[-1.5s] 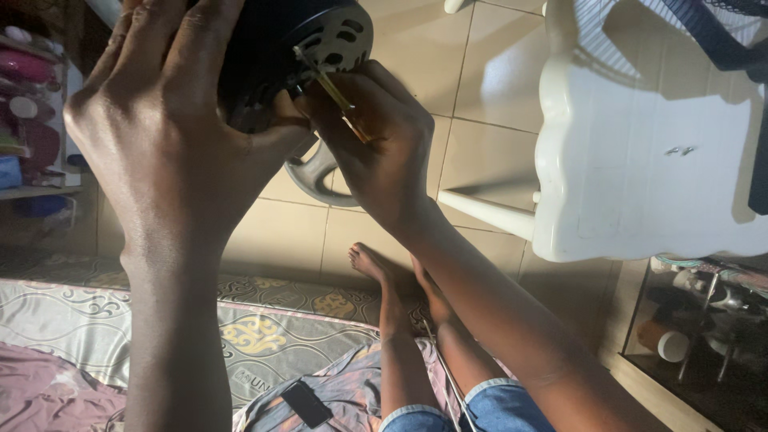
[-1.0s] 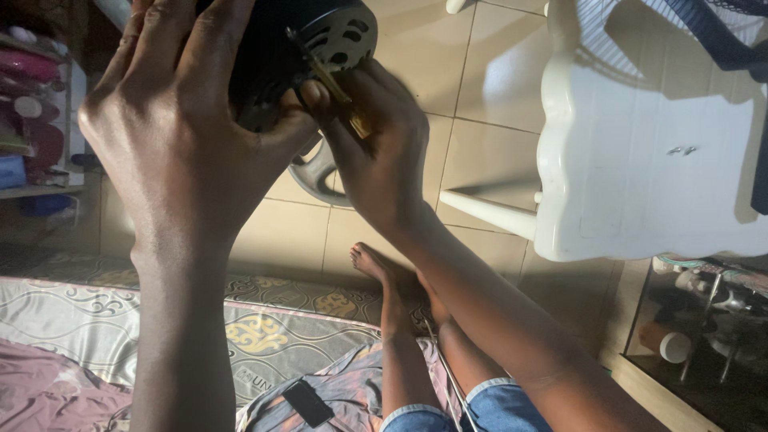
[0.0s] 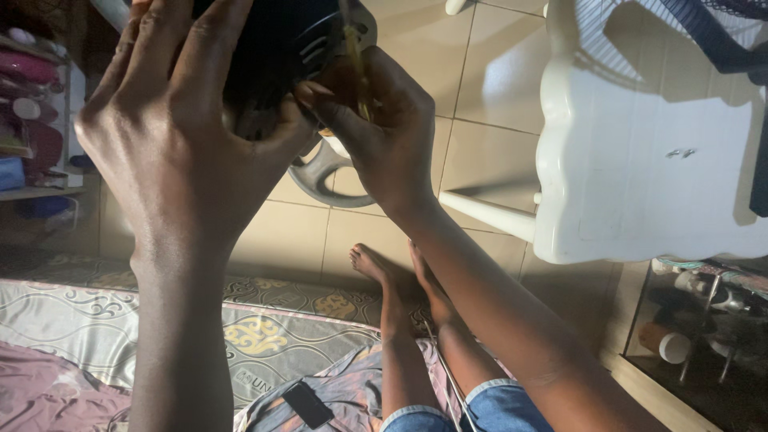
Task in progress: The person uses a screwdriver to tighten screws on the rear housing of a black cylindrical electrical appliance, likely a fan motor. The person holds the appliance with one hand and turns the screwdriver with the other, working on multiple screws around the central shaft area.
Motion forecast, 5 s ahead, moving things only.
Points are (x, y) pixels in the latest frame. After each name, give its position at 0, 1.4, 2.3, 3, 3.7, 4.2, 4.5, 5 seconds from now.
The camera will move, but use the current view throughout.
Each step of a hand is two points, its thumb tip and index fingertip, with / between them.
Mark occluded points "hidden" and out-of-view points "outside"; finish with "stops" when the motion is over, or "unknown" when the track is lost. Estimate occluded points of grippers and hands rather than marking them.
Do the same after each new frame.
yellow translucent screwdriver: (355, 58) (369, 128) (352, 132) (374, 147) (347, 129) (363, 140) (350, 134) (344, 130)
left hand: (269, 106)/outside (274, 121)/(221, 2) (282, 129)/(223, 3) (270, 124)/(221, 1) (265, 122)/(222, 3) (280, 121)/(223, 7) (283, 124)/(222, 3) (284, 124)/(224, 11)
right hand: (309, 97)/(320, 75) (386, 160)/(383, 125) (372, 153)/(364, 130) (365, 156)/(366, 128) (359, 152)/(357, 132) (357, 154)/(366, 137) (354, 154)/(356, 143) (361, 146)/(353, 146)

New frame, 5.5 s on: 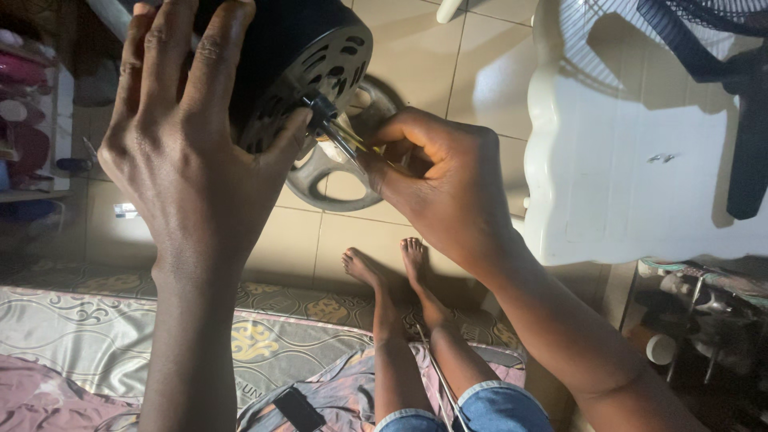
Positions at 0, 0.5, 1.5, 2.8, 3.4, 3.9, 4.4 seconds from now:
yellow translucent screwdriver: (359, 143) (353, 140) (357, 135) (349, 135) (374, 142) (487, 151) (563, 156)
black fan motor on stand: (270, 60) (272, 62) (274, 60) (275, 58) (275, 59) (272, 62) (250, 70)
left hand: (290, 127)/(237, 18) (288, 128)/(242, 25) (282, 133)/(243, 25) (284, 131)/(242, 9) (281, 132)/(240, 14) (282, 133)/(223, 9) (267, 119)/(201, 24)
right hand: (361, 161)/(368, 144) (367, 158)/(372, 145) (367, 155)/(373, 143) (366, 157)/(365, 144) (372, 155)/(373, 135) (391, 139)/(378, 125) (554, 173)/(552, 165)

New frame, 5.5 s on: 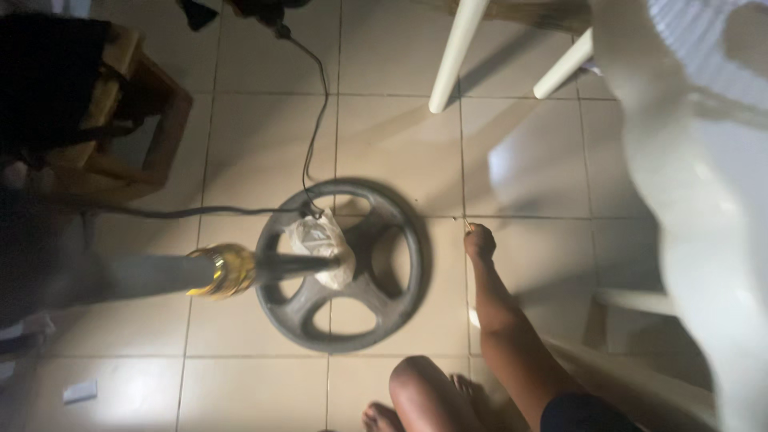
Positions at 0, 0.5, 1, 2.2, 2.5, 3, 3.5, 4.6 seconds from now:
yellow translucent screwdriver: (468, 224) (457, 205) (452, 211) (214, 128) (164, 116) (159, 151) (4, 206) (78, 232)
small metal screw: (455, 217) (455, 217) (455, 217) (112, 195) (81, 217) (61, 218) hidden hidden
right hand: (465, 222)/(464, 217) (456, 200)/(459, 203) (452, 204)/(453, 207) (109, 223)/(122, 177) (67, 242)/(87, 197) (35, 260)/(58, 221) outside outside

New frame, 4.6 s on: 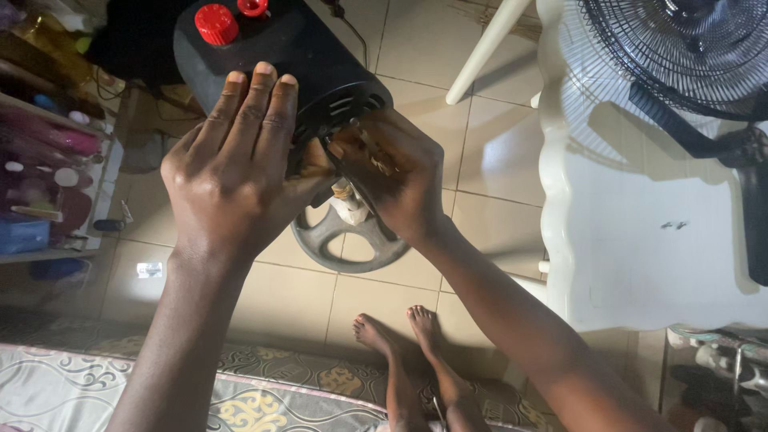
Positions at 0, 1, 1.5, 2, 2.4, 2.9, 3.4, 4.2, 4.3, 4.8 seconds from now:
yellow translucent screwdriver: (376, 156) (362, 153) (363, 155) (362, 162) (360, 159) (364, 162) (368, 160) (384, 202) stops
left hand: (302, 131)/(280, 82) (298, 129)/(281, 81) (302, 135)/(284, 85) (299, 133)/(286, 86) (297, 132)/(287, 85) (293, 139)/(286, 89) (313, 138)/(288, 91) (301, 142)/(290, 95) stops
right hand: (336, 150)/(345, 134) (332, 152)/(337, 133) (334, 154)/(340, 133) (330, 161)/(336, 139) (332, 155)/(339, 136) (330, 159)/(339, 139) (338, 156)/(343, 140) (381, 213)/(385, 193) (379, 212)/(382, 191) (379, 207)/(380, 186)

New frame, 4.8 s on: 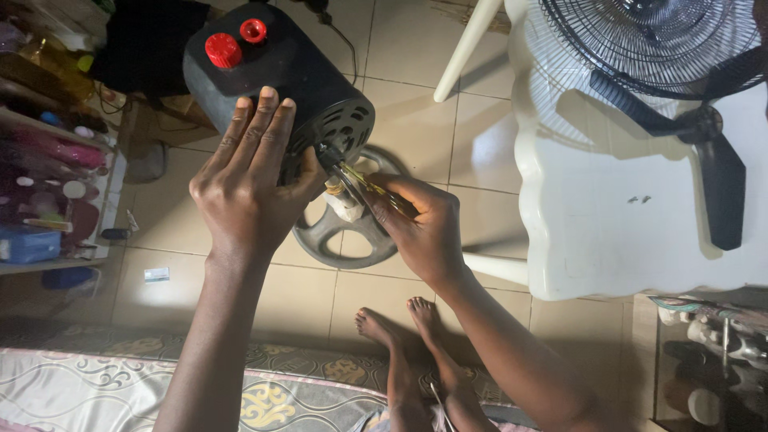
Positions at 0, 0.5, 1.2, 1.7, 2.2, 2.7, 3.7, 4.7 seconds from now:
yellow translucent screwdriver: (374, 188) (375, 188) (359, 190) (347, 176) (361, 183) (359, 184) (352, 180) (349, 173)
right hand: (370, 196)/(370, 178) (370, 199)/(371, 178) (352, 205)/(367, 185) (358, 194)/(360, 183) (362, 196)/(366, 181) (364, 200)/(371, 182) (359, 194)/(367, 187) (361, 188)/(364, 183)

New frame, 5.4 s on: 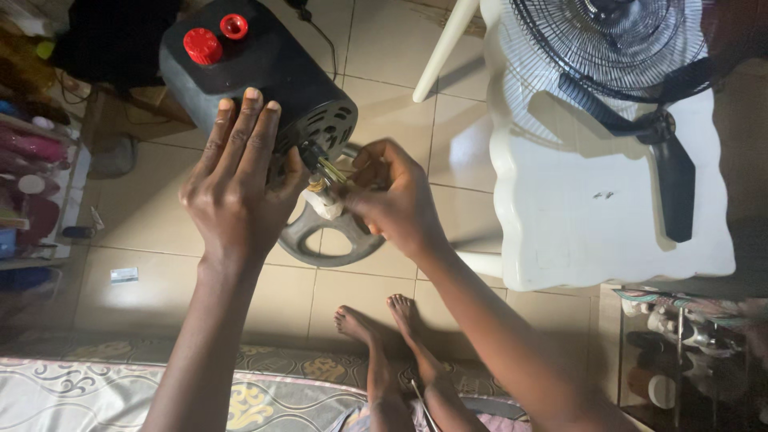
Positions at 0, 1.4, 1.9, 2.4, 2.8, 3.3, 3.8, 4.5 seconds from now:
yellow translucent screwdriver: (336, 174) (611, 214) (609, 200) (369, 233) (299, 200) (301, 188) (308, 178) (301, 179)
black fan motor on stand: (258, 84) (256, 119) (230, 117) (235, 122) (245, 124) (263, 129) (255, 117) (239, 108)
small metal screw: (598, 194) (598, 194) (492, 218) (340, 253) (264, 202) (259, 204) (252, 188) (233, 182)
left hand: (280, 146)/(270, 106) (254, 183)/(230, 162) (224, 221)/(214, 194) (250, 188)/(176, 170) (242, 170)/(166, 150) (249, 174)/(178, 146) (252, 181)/(206, 172) (243, 184)/(210, 191)
right hand: (345, 190)/(350, 178) (584, 219)/(586, 207) (589, 205)/(590, 202) (359, 252)/(350, 243) (281, 211)/(282, 198) (273, 207)/(276, 190) (281, 194)/(282, 180) (273, 193)/(275, 179)

